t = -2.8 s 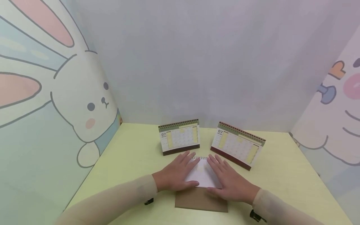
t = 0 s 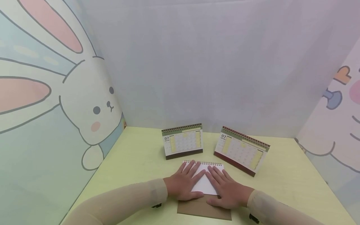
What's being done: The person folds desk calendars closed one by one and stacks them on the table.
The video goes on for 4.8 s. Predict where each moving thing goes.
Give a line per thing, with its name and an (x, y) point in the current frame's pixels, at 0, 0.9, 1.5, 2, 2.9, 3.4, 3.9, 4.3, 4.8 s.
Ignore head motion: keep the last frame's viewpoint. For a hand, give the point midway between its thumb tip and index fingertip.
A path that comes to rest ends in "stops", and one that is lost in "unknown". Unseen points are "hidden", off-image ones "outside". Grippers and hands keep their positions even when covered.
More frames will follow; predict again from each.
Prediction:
right hand: (206, 188) (207, 187) (217, 174) (226, 175) (224, 180) (224, 179) (224, 179) (227, 178) (227, 176)

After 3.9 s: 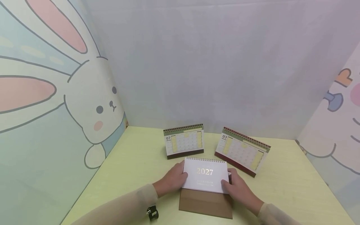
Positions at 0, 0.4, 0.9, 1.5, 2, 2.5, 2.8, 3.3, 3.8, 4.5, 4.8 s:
white 2027 desk calendar with brown base: (206, 186) (207, 186) (206, 185) (201, 185) (197, 185) (193, 186) (191, 186) (187, 186) (183, 188) (176, 189) (174, 189)
left hand: (186, 168) (186, 169) (185, 166) (180, 166) (177, 167) (172, 168) (170, 168) (167, 168) (162, 169) (157, 171) (155, 171)
right hand: (225, 179) (227, 178) (228, 176) (222, 177) (218, 177) (213, 176) (211, 177) (208, 179) (203, 182) (197, 183) (195, 183)

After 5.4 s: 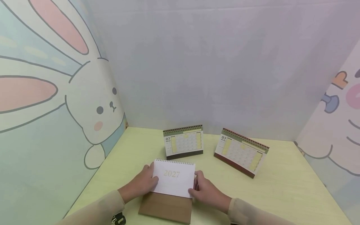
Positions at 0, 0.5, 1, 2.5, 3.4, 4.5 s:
left hand: (153, 172) (153, 174) (153, 176) (153, 176) (168, 164) (194, 156)
right hand: (190, 186) (188, 188) (190, 188) (190, 188) (200, 181) (224, 180)

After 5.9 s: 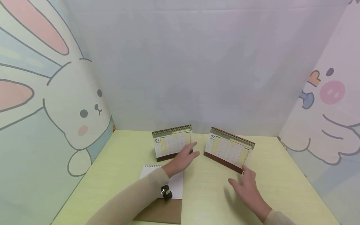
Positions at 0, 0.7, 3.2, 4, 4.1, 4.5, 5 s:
left hand: (199, 147) (203, 143) (209, 141) stops
right hand: (239, 174) (252, 163) (256, 145) (255, 142) (255, 142) (257, 141) (258, 139)

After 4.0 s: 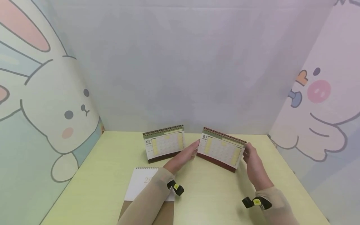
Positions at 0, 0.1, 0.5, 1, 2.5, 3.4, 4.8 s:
right hand: (247, 142) (247, 141) (249, 140) (250, 138) (250, 133) (251, 132) (255, 135)

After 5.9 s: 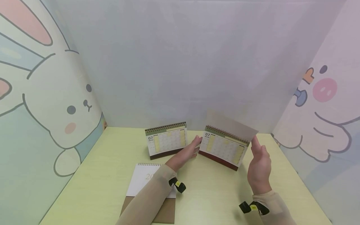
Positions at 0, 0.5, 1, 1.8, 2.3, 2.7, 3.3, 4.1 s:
right hand: (262, 139) (263, 140) (262, 140) (262, 142) (259, 142) (258, 142) (257, 142) (245, 145)

